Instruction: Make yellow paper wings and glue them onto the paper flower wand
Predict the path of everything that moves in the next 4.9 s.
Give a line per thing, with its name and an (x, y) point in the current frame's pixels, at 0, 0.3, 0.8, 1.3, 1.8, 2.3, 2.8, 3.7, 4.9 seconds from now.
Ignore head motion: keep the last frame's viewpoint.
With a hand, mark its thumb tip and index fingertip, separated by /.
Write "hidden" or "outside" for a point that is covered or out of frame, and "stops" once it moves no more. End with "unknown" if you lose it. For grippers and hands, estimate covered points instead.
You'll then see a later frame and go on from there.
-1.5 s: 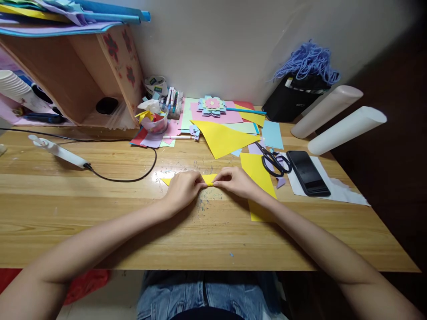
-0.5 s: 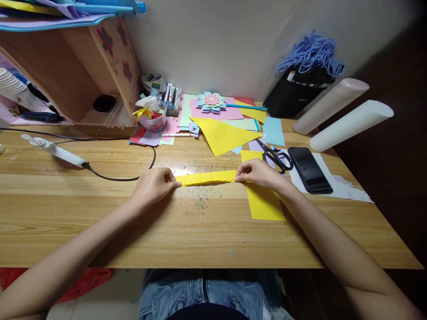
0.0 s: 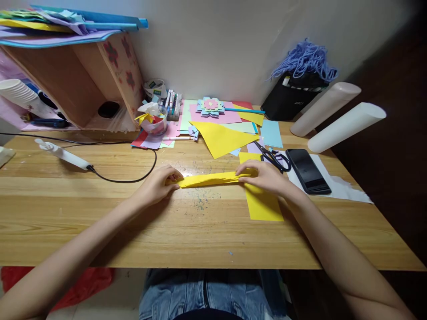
pleated yellow paper strip: (209, 180) (208, 180) (206, 180) (209, 179) (210, 178) (211, 186) (205, 190) (201, 186) (203, 187)
left hand: (179, 186)/(181, 180) (179, 186)/(181, 182) (182, 189)/(183, 184) (207, 185)/(204, 186) (208, 185)/(205, 188) (210, 186)/(205, 190) (201, 185)/(201, 189) (188, 192)/(192, 187) (168, 197)/(171, 190)
right hand: (240, 178)/(238, 176) (220, 186)/(209, 183) (215, 188)/(209, 187) (212, 185)/(212, 188) (213, 183)/(215, 189) (216, 187)/(215, 189) (208, 185)/(208, 187) (212, 190)/(208, 187) (239, 194)/(233, 192)

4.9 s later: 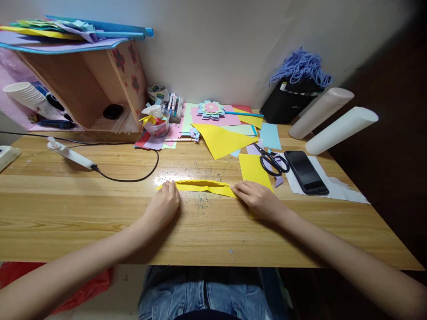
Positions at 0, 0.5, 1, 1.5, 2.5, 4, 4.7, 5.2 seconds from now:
pleated yellow paper strip: (204, 187) (206, 186) (209, 185) (209, 188) (209, 187) (209, 177) stops
left hand: (170, 196)/(173, 189) (204, 166)/(193, 175) (212, 180)/(212, 181) (207, 185)/(206, 184) (205, 185)/(203, 184) (199, 180)/(202, 184) (203, 183)/(203, 187) (202, 180)/(198, 181)
right hand: (238, 193)/(233, 191) (240, 193)/(234, 191) (241, 192)/(235, 190) (246, 192)/(240, 190) (210, 185)/(211, 184) (215, 183)/(211, 185) (215, 183)/(214, 187) (214, 181)/(212, 182)

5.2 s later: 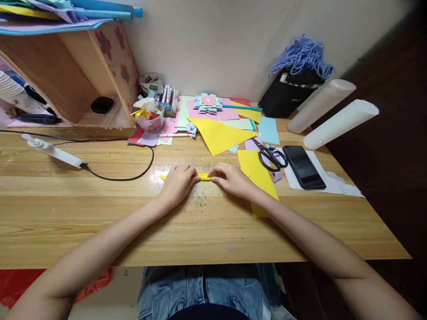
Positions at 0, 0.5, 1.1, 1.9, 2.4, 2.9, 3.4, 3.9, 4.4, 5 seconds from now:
left hand: (199, 178)/(195, 179) (203, 180)/(199, 180) (199, 179)/(191, 178) (176, 179)/(167, 182) (172, 180)/(165, 182) (171, 181)/(166, 182) (190, 177)/(191, 173) (201, 176)/(203, 179) (201, 177)/(199, 180) (195, 187)/(197, 185)
right hand: (212, 179)/(210, 179) (209, 179)/(211, 180) (214, 179)/(222, 178) (240, 180)/(252, 176) (229, 184)/(219, 180) (214, 180)/(210, 180) (210, 178)/(212, 182) (215, 176)/(212, 177) (213, 177)/(212, 179) (222, 180)/(218, 181)

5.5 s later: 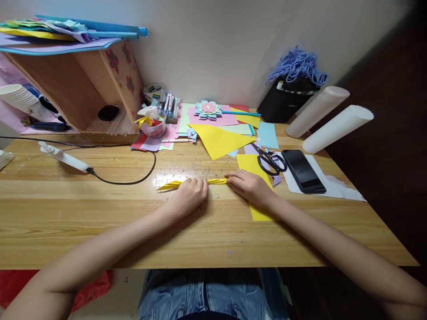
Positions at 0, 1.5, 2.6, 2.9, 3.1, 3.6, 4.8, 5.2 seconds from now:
pleated yellow paper strip: (208, 181) (208, 183) (201, 184) stops
left hand: (197, 187)/(200, 185) (198, 189)/(199, 188) (182, 203)/(189, 188) (186, 203)/(183, 187) (183, 202)/(179, 187) (161, 189)/(164, 184) (189, 203)/(181, 182) (192, 191)/(185, 174)
right hand: (231, 183)/(227, 184) (253, 184)/(247, 184) (216, 197)/(206, 185) (217, 196)/(208, 185) (217, 196)/(208, 185) (218, 196)/(207, 185) (219, 196)/(208, 185) (216, 189)/(206, 185)

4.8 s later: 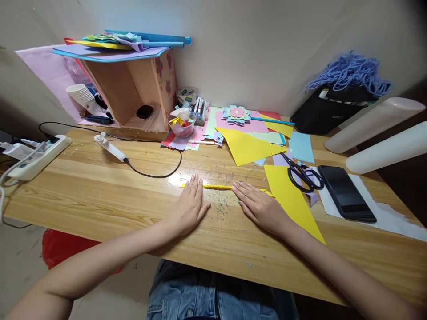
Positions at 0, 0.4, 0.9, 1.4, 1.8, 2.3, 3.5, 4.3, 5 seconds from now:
pleated yellow paper strip: (223, 188) (224, 187) (233, 187) (243, 186) (243, 180) (248, 191) (255, 169) (262, 161) (266, 170)
black scissors: (300, 172) (300, 172) (300, 172) (300, 172) (300, 172) (300, 172) (297, 165) (267, 165) (267, 171)
left hand: (211, 203)/(204, 181) (216, 192)/(209, 175) (232, 190)/(232, 188) (254, 184)/(248, 197) (251, 185)/(244, 193) (254, 195)/(253, 203) (261, 168)/(258, 171) (271, 156)/(262, 163) (273, 168)/(267, 175)
right hand: (242, 202)/(231, 189) (240, 195)/(230, 188) (238, 190)/(239, 192) (253, 190)/(242, 184) (278, 169)/(282, 155) (271, 169)/(266, 175) (300, 173)/(306, 170) (282, 162)/(245, 175) (276, 169)/(241, 178)

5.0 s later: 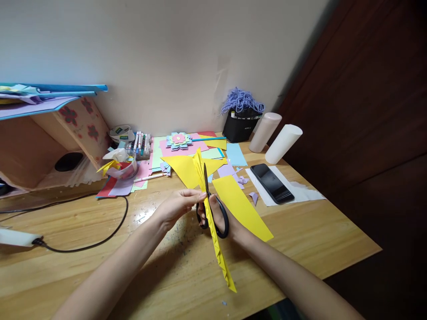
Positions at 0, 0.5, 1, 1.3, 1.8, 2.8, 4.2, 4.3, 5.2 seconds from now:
pleated yellow paper strip: (206, 198) (204, 199) (205, 200) (205, 201) (208, 205) (198, 197) (207, 191) (207, 192) (210, 211)
black scissors: (209, 197) (208, 195) (209, 194) (209, 193) (213, 192) hidden (234, 185) stops
left hand: (209, 196)/(209, 203) (207, 196)/(206, 198) (209, 202)/(208, 203) (208, 202)/(206, 203) (210, 205)/(207, 209) (203, 196)/(200, 200) (204, 192)/(208, 186) (205, 193)/(207, 187) (209, 216)/(211, 212)
right hand: (212, 196)/(192, 210) (205, 198)/(190, 205) (207, 197)/(197, 211) (204, 196)/(195, 206) (204, 194)/(206, 205) unknown

